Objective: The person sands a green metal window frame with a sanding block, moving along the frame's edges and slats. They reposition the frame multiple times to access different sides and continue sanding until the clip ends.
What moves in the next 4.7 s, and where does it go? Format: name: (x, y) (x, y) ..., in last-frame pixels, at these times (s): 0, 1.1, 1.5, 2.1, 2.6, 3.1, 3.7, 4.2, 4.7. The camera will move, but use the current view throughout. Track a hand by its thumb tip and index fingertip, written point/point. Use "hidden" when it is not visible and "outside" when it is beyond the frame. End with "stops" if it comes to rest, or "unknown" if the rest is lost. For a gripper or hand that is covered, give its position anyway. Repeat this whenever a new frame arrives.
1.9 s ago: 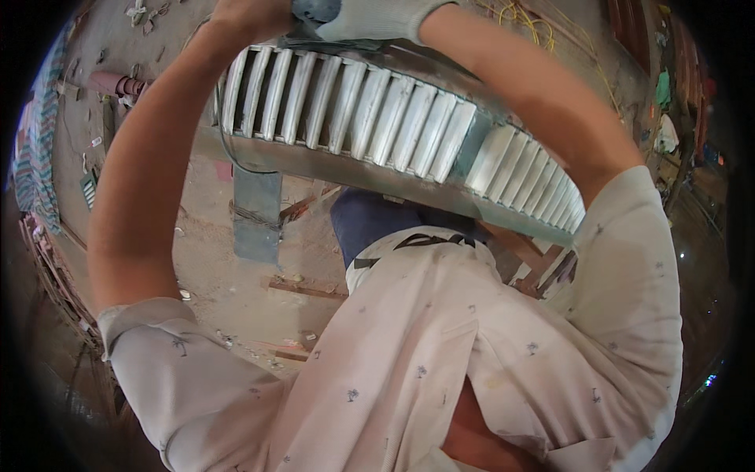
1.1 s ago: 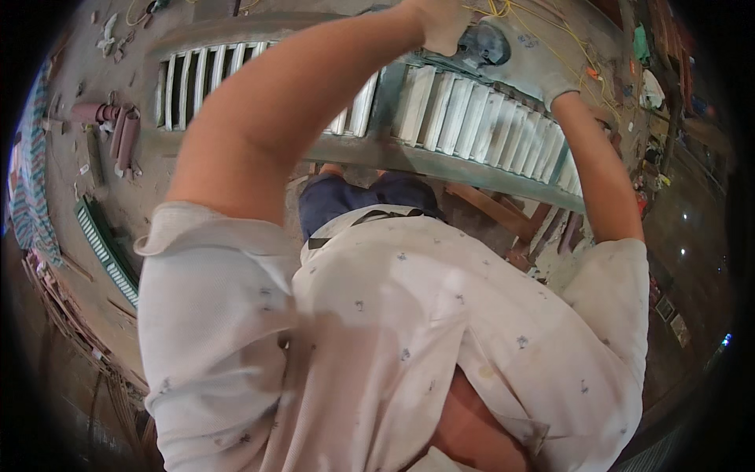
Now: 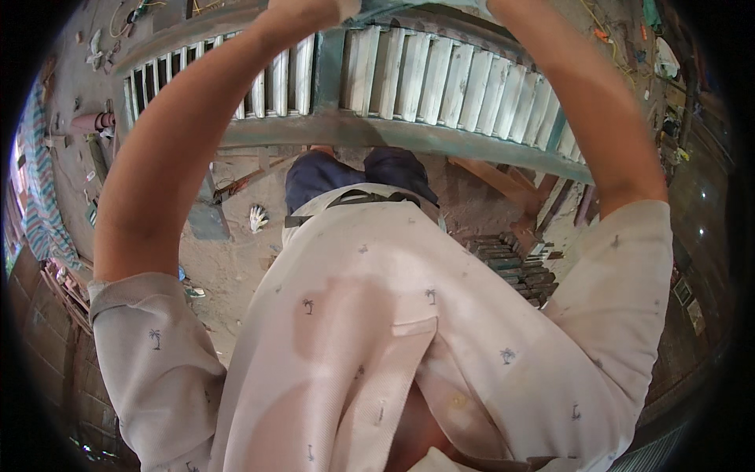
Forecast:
dark grey electric sander: (395, 7) (376, 12) (362, 21) (345, 16) (371, 10) (343, 3) (216, 5) outside (416, 2)
left hand: outside (328, 13)/(319, 15) (327, 8)/(315, 2) (316, 3)/outside outside outside (196, 12)/(197, 4) (245, 1)/outside outside
right hand: outside outside outside outside outside outside (215, 5)/outside outside (432, 20)/outside

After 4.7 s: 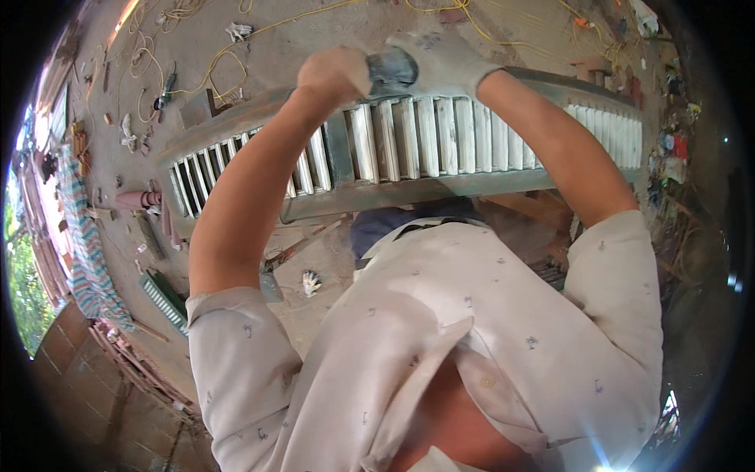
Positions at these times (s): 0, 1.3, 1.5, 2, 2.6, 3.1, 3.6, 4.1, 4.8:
dark grey electric sander: (392, 71) (350, 82) (370, 75) (467, 72) (551, 80) (545, 78) (488, 70) (380, 65) (499, 66)
left hand: (363, 78)/(353, 71) (318, 87)/(315, 85) (334, 82)/(330, 77) (427, 69)/(418, 71) (521, 69)/(511, 66) (521, 61)/(512, 55) (454, 64)/(442, 61) (357, 69)/(345, 63) (464, 64)/(454, 62)
right hand: (408, 84)/(390, 41) (366, 94)/(350, 57) (386, 86)/(372, 47) (479, 82)/(467, 40) (559, 90)/(553, 53) (561, 88)/(556, 54) (515, 74)/(506, 41) (394, 68)/(389, 42) (517, 74)/(501, 32)

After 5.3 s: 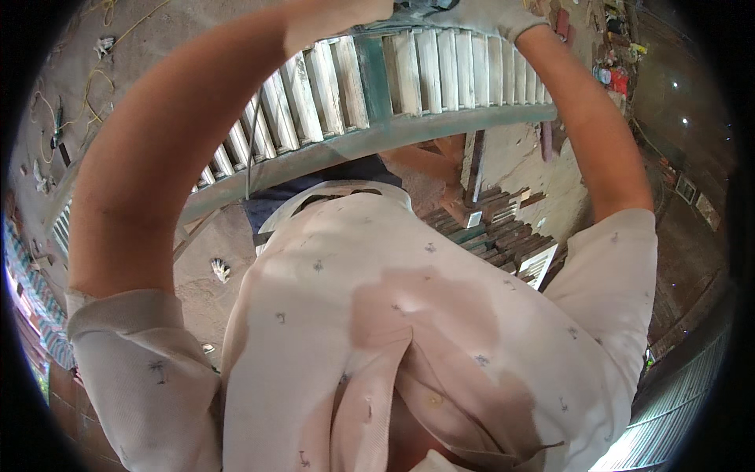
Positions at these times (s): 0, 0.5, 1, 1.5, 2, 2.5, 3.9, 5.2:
dark grey electric sander: (422, 9) (377, 10) (447, 12) (289, 19) (130, 101) (110, 113) (127, 176) (130, 199)
left hand: (371, 3)/outside outside (410, 1)/outside (243, 22)/(258, 5) (115, 119)/(116, 89) (112, 145)/(110, 130) (162, 210)/(153, 202) (162, 233)/(158, 219)
right hand: (431, 16)/outside (404, 14)/outside (464, 14)/outside (299, 25)/outside (130, 101)/(124, 59) (117, 106)/(92, 88) (95, 156)/(112, 141) (95, 181)/(113, 160)

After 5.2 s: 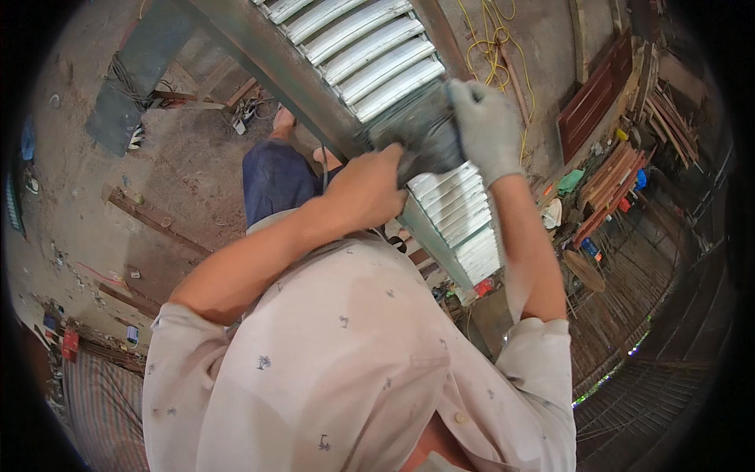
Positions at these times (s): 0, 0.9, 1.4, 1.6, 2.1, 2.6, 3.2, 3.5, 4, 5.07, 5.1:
dark grey electric sander: (425, 136) (421, 136) (427, 140) (473, 106) (480, 103) (468, 115) (431, 157) (463, 117) (454, 114) (456, 137) (454, 141)
left hand: (397, 190)/(390, 165) (390, 192)/(385, 164) (413, 197)/(404, 172) (455, 165)/(445, 143) (463, 160)/(451, 137) (454, 175)/(443, 151) (406, 218)/(398, 192) (446, 180)/(436, 155) (443, 177)/(431, 150) (431, 190)/(421, 167) (427, 197)/(417, 174)
right hand: (456, 85)/(459, 103) (453, 85)/(454, 97) (455, 89)/(463, 104) (501, 58)/(496, 75) (504, 51)/(506, 71) (494, 56)/(494, 76) (472, 107)/(464, 116) (496, 58)/(491, 73) (485, 50)/(484, 68) (504, 85)/(490, 101) (502, 93)/(488, 107)

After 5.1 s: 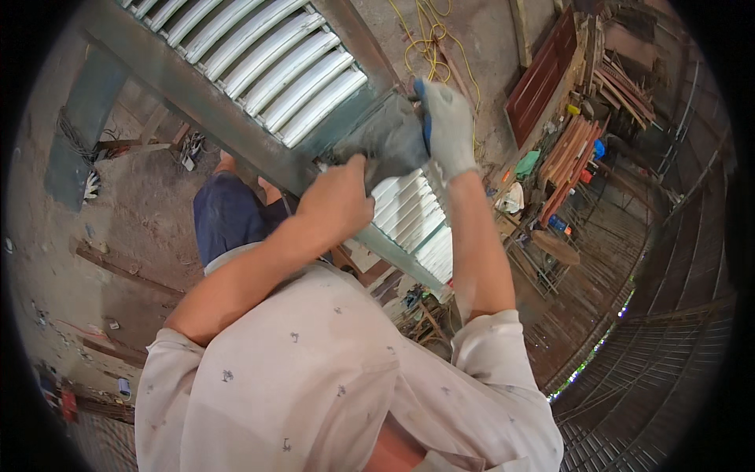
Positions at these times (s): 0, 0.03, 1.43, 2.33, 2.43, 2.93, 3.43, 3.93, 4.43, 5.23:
dark grey electric sander: (387, 142) (386, 146) (341, 154) (432, 243) (428, 256) (430, 279) (453, 235) (455, 233) (429, 259) (432, 252)
left hand: (369, 199)/(357, 178) (366, 208)/(353, 186) (322, 215)/(312, 183) (406, 295)/(411, 259) (396, 300)/(401, 266) (335, 129)/(354, 83) (362, 145)/(364, 91) (360, 140)/(364, 94) (359, 135)/(364, 89) (371, 124)/(370, 77)
right hand: (430, 80)/(420, 99) (429, 89)/(418, 106) (384, 87)/(372, 104) (455, 255)/(466, 247) (447, 270)/(455, 260) (424, 285)/(452, 287) (457, 227)/(478, 227) (451, 232)/(475, 231) (420, 264)/(449, 257) (429, 252)/(460, 248)

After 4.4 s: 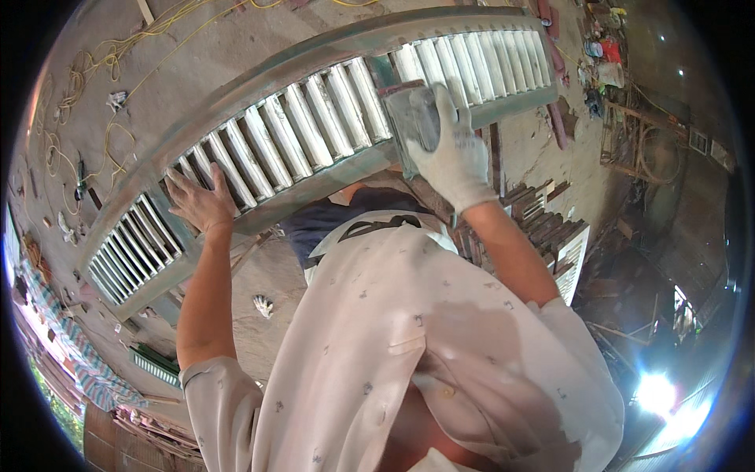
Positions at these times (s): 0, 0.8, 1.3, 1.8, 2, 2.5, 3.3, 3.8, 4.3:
dark grey electric sander: (415, 120) (416, 104) (422, 103) (427, 100) (438, 114) (425, 118) (426, 124) (420, 91) (395, 34)
left hand: (215, 164)/(169, 170) (199, 161)/(161, 164) (204, 188)/(172, 172) (197, 170)/(162, 158) (211, 191)/(176, 182) (230, 165)/(192, 143) (228, 170)/(194, 146) stops
right hand: (414, 139)/(440, 83) (414, 109)/(440, 54) (423, 105)/(452, 55) (426, 104)/(456, 58) (438, 117)/(471, 78) (419, 129)/(465, 82) (417, 132)/(466, 83) (411, 105)/(452, 64) (392, 40)/outside

